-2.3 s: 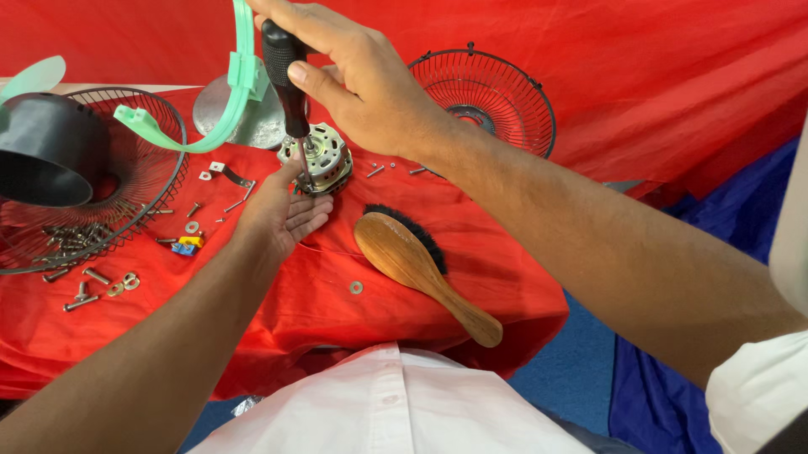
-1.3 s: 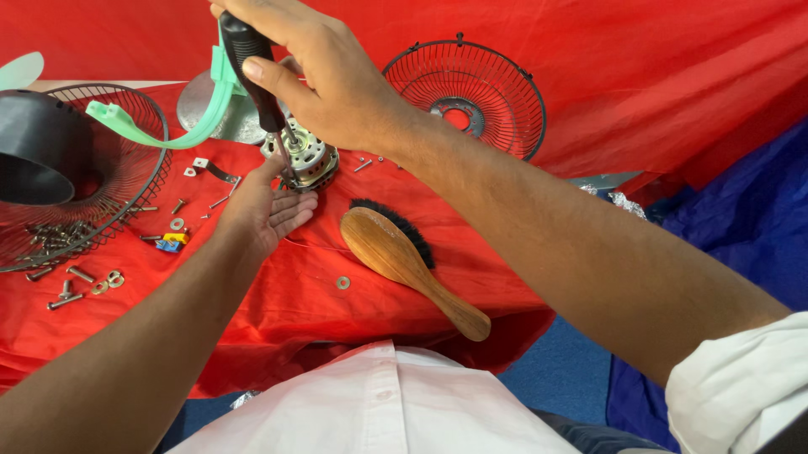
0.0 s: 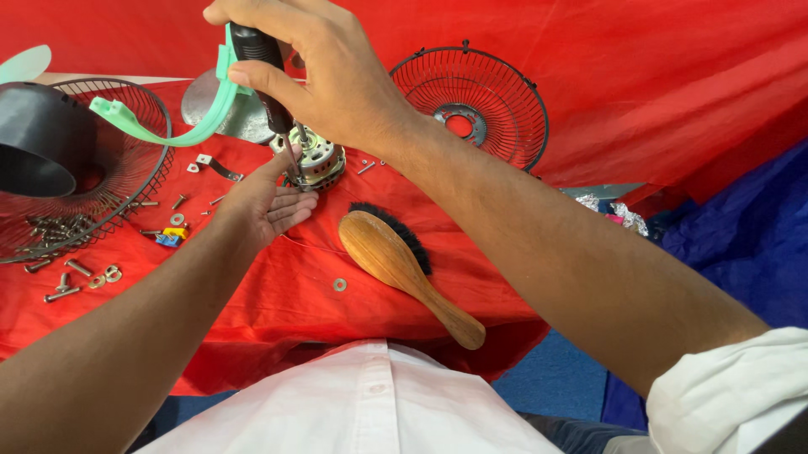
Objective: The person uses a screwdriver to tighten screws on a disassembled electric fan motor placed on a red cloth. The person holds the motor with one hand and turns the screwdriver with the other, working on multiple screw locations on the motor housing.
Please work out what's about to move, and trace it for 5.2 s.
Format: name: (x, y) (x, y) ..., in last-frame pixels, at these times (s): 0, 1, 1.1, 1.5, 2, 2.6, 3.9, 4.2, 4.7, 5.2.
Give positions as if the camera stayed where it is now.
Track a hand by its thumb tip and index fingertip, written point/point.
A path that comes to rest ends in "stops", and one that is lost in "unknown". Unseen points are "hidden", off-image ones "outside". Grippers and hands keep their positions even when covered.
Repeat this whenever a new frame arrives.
black-handled screwdriver: (274, 105) (266, 104) (265, 103) (254, 104) (257, 103) (262, 101) (270, 100) stops
left hand: (294, 145)/(300, 191) (300, 149)/(311, 186) (301, 148)/(311, 180) (287, 148)/(306, 180) (289, 149)/(300, 183) (299, 154)/(283, 187) (297, 155)/(259, 191) (301, 155)/(268, 193) (297, 159)/(260, 190) (296, 156)/(250, 187)
right hand: (239, 76)/(219, 14) (240, 64)/(199, 7) (237, 68)/(195, 9) (245, 67)/(190, 8) (228, 81)/(185, 12) (241, 68)/(190, 1) (229, 61)/outside (233, 65)/outside (233, 56)/outside (240, 65)/outside

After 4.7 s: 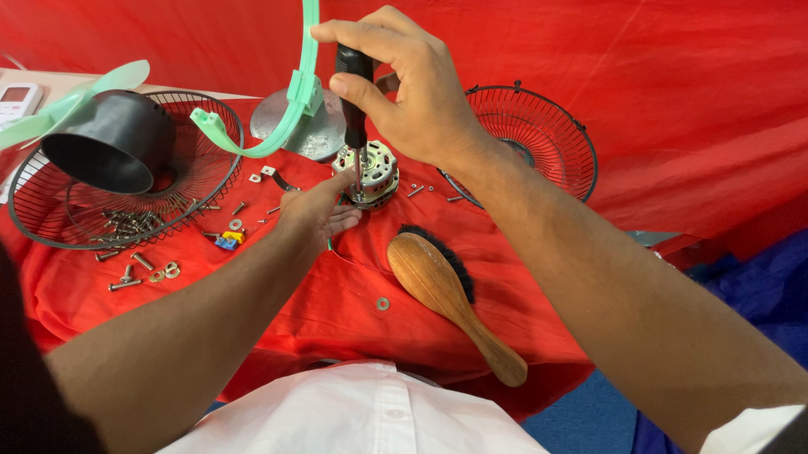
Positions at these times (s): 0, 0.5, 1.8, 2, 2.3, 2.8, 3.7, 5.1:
black-handled screwdriver: (355, 119) (354, 121) (362, 127) (361, 128) (356, 130) (357, 127) (352, 139) (359, 125)
left hand: (352, 173)/(313, 199) (353, 170)/(304, 196) (353, 168)/(349, 192) (351, 167)/(343, 194) (356, 164)/(339, 195) (352, 167)/(326, 193) (360, 168)/(358, 190) (357, 170)/(353, 185)
right hand: (330, 81)/(316, 27) (333, 89)/(317, 31) (326, 100)/(331, 48) (328, 99)/(333, 47) (352, 95)/(332, 45) (352, 90)/(339, 33) (346, 112)/(308, 59) (311, 91)/(330, 44)

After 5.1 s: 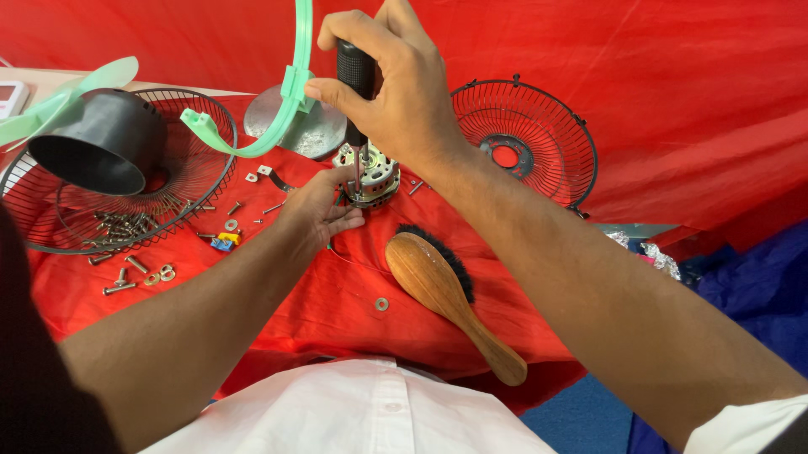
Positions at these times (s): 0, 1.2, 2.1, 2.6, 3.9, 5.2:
left hand: (355, 167)/(351, 182) (355, 166)/(324, 191) (370, 209)/(342, 216) (359, 205)/(336, 216) (351, 204)/(334, 210) (353, 158)/(342, 188)
right hand: (307, 87)/(325, 39) (321, 103)/(317, 37) (337, 76)/(360, 37) (331, 90)/(341, 25) (330, 93)/(347, 39) (335, 77)/(331, 17)

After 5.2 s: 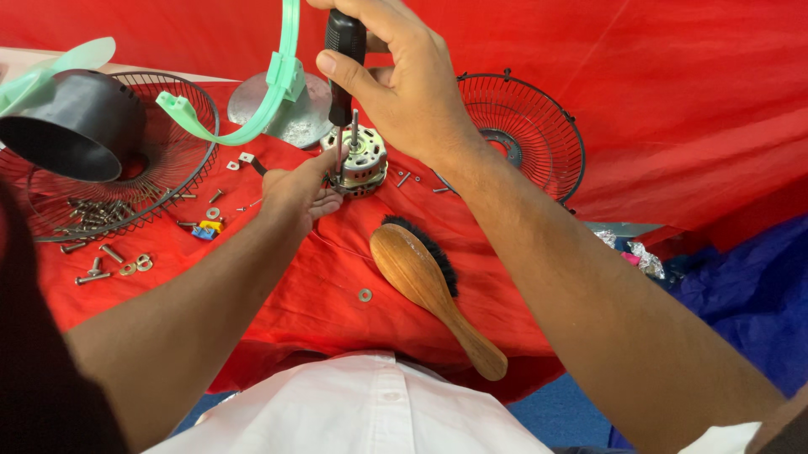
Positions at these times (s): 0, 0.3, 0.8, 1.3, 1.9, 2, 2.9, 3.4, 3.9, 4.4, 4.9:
right hand: (323, 60)/outside (318, 68)/(306, 16) (307, 58)/(325, 19) (328, 48)/outside (359, 12)/(332, 14) (335, 23)/(329, 16) (332, 47)/(306, 3) (326, 53)/(329, 0) (329, 46)/outside (320, 50)/outside (321, 53)/outside

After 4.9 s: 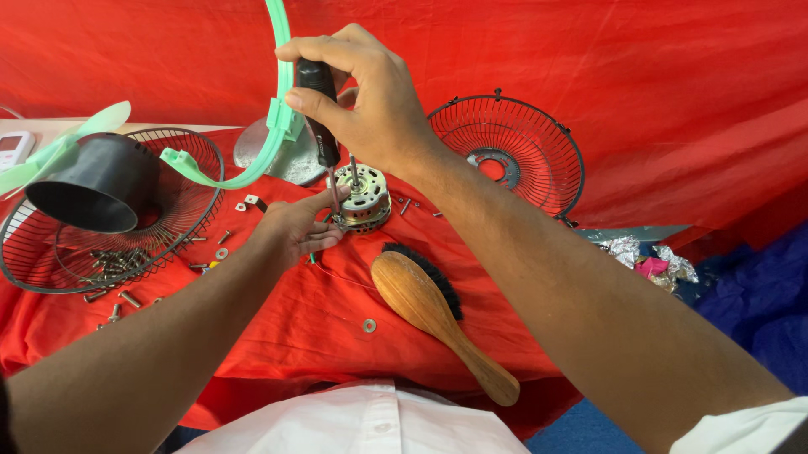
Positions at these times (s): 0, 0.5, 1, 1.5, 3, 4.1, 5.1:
black-handled screwdriver: (327, 143) (327, 137) (330, 139) (328, 143) (333, 132) (339, 123) (337, 131)
left hand: (342, 188)/(327, 214) (344, 188)/(334, 215) (343, 188)/(336, 215) (346, 185)/(334, 209) (350, 187)/(340, 212) (357, 185)/(347, 213) (353, 182)/(339, 207)
right hand: (293, 101)/(283, 52) (294, 94)/(286, 44) (299, 96)/(289, 45) (306, 107)/(288, 56) (317, 87)/(294, 25) (315, 74)/(292, 19) (321, 79)/(296, 35)

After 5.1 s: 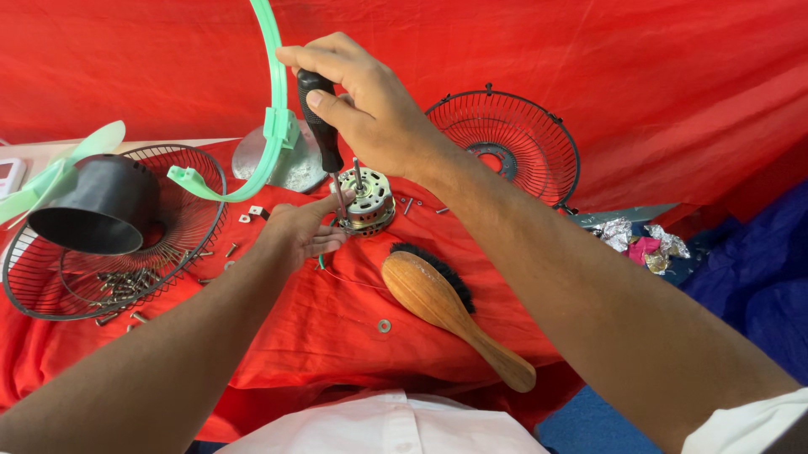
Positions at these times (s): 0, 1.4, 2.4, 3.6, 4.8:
black-handled screwdriver: (328, 148) (335, 151) (352, 147) (328, 153) (337, 155)
round metal fan motor: (365, 202) (370, 200) (382, 199) (369, 202) (372, 203)
left hand: (349, 192)/(337, 218) (355, 190)/(345, 217) (368, 192)/(356, 213) (355, 190)/(347, 218) (357, 189)/(349, 215)
right hand: (308, 97)/(279, 57) (307, 110)/(293, 64) (343, 95)/(328, 48) (305, 104)/(278, 60) (305, 103)/(295, 62)

